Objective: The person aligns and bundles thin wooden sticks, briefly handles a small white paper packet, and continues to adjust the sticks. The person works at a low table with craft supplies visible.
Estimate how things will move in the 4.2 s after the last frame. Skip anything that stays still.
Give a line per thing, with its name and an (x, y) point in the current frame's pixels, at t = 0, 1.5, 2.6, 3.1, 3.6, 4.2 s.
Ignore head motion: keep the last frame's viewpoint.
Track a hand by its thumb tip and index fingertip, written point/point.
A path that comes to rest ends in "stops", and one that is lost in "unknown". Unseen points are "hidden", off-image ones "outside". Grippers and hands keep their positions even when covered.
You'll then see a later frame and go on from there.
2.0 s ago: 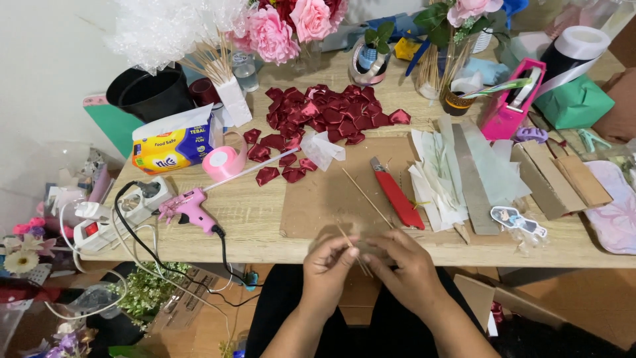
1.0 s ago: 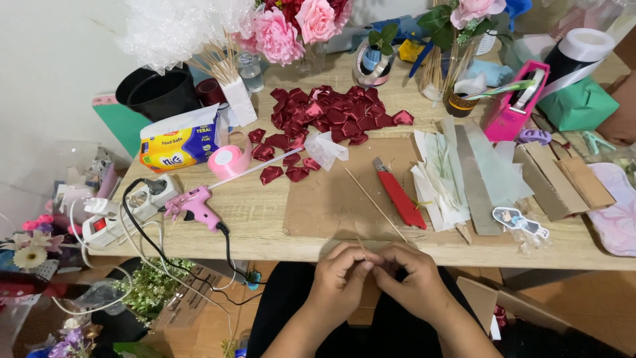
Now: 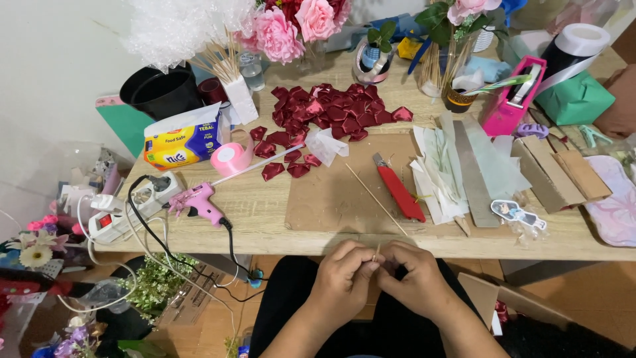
long thin wooden stick: (377, 258) (369, 256) (352, 253) (354, 255) (352, 255) (357, 270)
left hand: (374, 260)/(381, 259) (371, 264)/(380, 263) (352, 258)/(352, 243) (358, 254)/(362, 253) (354, 256)/(357, 252) (347, 256)/(357, 249)
right hand: (380, 268)/(382, 270) (371, 273)/(374, 271) (373, 261)/(371, 262) (372, 265)/(374, 264) (366, 274)/(367, 272) (361, 278)/(356, 278)

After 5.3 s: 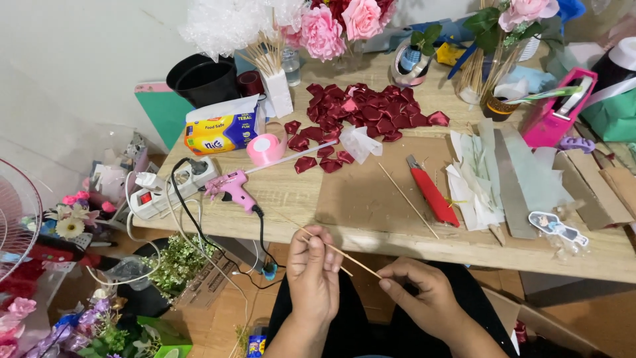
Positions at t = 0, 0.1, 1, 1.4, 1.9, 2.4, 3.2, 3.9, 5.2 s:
long thin wooden stick: (334, 249) (331, 249) (334, 226) (340, 226) (342, 227) (342, 229) (355, 233) (398, 196) (362, 214)
short thin wooden stick: (331, 260) (328, 259) (349, 261) (352, 262) (349, 259) (348, 261) (353, 256) (355, 252) (374, 227)
long thin wooden stick: (407, 200) (407, 200) (407, 200) (407, 200) (407, 200) (407, 200) (407, 200) (404, 193) (362, 212)
left hand: (316, 240)/(320, 234) (313, 238)/(317, 231) (346, 242)/(355, 243) (351, 243)/(353, 243) (353, 244)/(358, 244) (356, 247)/(356, 247) (365, 248)/(366, 248) (334, 228)/(346, 214) (362, 218)/(371, 213)
right hand: (382, 281)/(379, 277) (381, 284)/(378, 281) (385, 276)/(378, 275) (387, 275)/(379, 276) (389, 275)/(380, 275) (389, 276)/(380, 275) (390, 274)/(383, 262) (424, 226)/(429, 225) (404, 245)/(407, 235)

